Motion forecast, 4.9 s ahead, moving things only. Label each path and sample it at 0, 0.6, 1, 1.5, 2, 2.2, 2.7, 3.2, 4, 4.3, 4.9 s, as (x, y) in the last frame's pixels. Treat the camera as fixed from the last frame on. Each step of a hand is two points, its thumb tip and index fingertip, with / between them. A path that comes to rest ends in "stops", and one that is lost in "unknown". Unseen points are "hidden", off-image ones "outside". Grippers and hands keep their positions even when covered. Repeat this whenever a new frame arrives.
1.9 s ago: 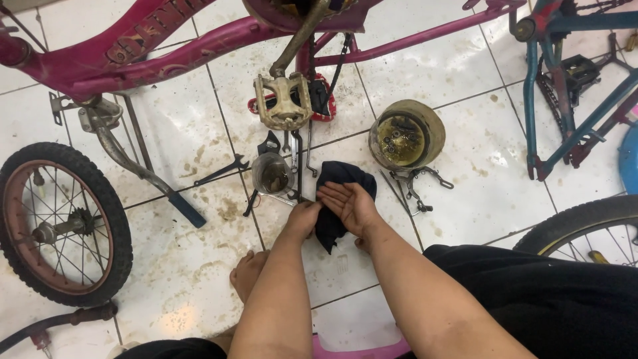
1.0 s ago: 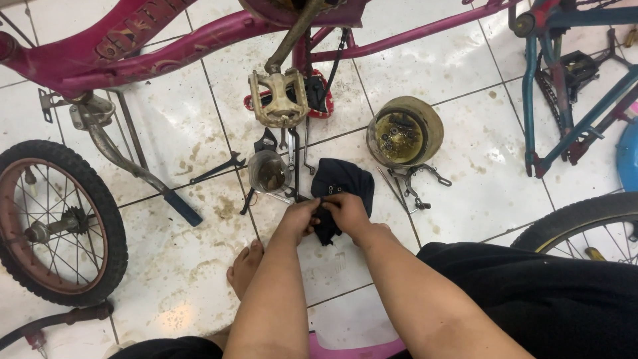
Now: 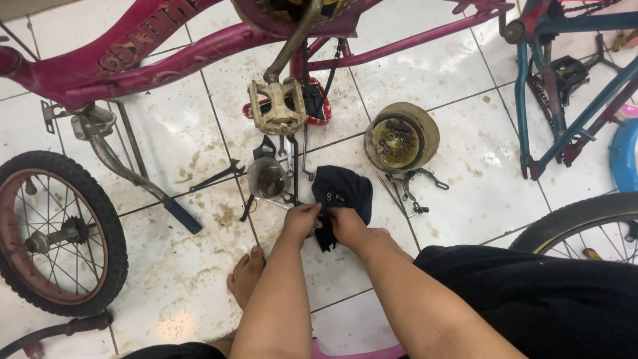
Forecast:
left hand: (318, 207)/(316, 210) (323, 214)/(314, 212) (322, 214)/(312, 212) (321, 213)/(312, 212) (319, 210)/(311, 210) (317, 205)/(307, 213) (325, 209)/(308, 222) (326, 209)/(323, 213) stops
right hand: (332, 217)/(324, 213) (330, 220)/(328, 217) (326, 224)/(329, 221) (328, 227)/(329, 221) (332, 217)/(326, 214) (352, 201)/(333, 206) (371, 182)/(335, 191) (320, 222)/(326, 213) (339, 215)/(343, 214) (338, 224)/(341, 216) (339, 227)/(341, 217)

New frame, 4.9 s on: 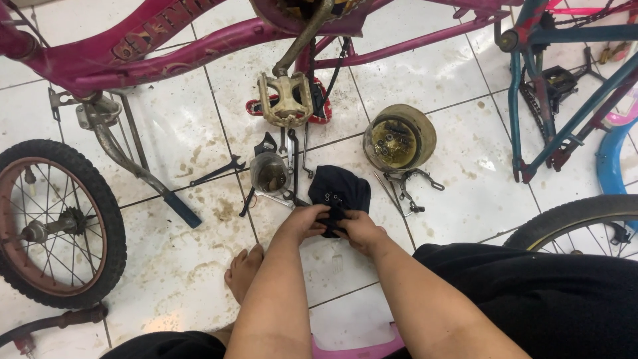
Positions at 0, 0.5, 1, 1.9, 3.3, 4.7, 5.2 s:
left hand: (330, 209)/(324, 213) (331, 221)/(323, 214) (325, 219)/(322, 215) (321, 218)/(321, 215) (321, 203)/(319, 204) (314, 201)/(313, 201) (314, 201)/(316, 203)
right hand: (338, 225)/(339, 215) (332, 209)/(341, 213) (339, 211)/(340, 210) (337, 211)/(341, 211) (325, 209)/(331, 203) (324, 217)/(330, 209) (371, 183)/(344, 190)

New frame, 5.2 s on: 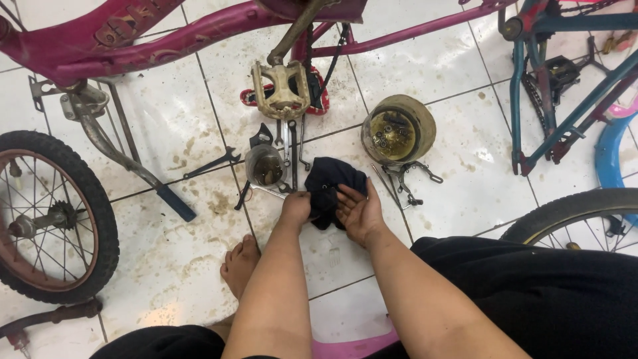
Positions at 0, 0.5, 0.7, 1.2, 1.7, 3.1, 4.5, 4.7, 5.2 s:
left hand: (310, 195)/(311, 197) (311, 196)/(314, 191) (322, 200)/(314, 198) (318, 202)/(315, 198) (317, 196)/(313, 193) (311, 204)/(301, 202) (316, 192)/(315, 193) (321, 195)/(318, 193) (322, 192)/(318, 193)
right hand: (368, 177)/(340, 184) (396, 180)/(355, 170) (394, 180)/(350, 172) (384, 184)/(347, 175) (355, 181)/(346, 181) (336, 200)/(338, 198) (326, 191)/(327, 189) (325, 189)/(327, 188) (327, 185)/(327, 185)

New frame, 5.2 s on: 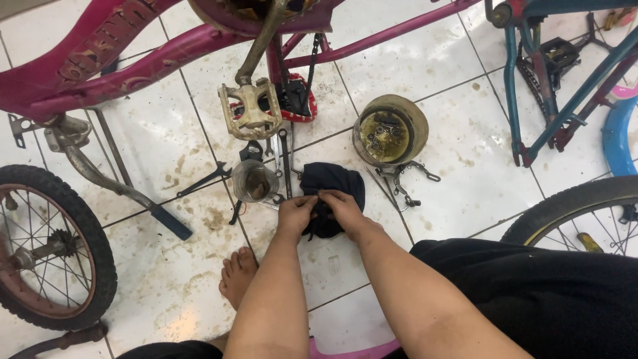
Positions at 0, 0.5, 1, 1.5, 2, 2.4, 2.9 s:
right hand: (318, 192)/(319, 191) (313, 199)/(319, 194) (317, 210)/(319, 200) (314, 210)/(319, 205) (316, 205)/(317, 202) (321, 202)/(319, 201) (316, 204)/(319, 202)

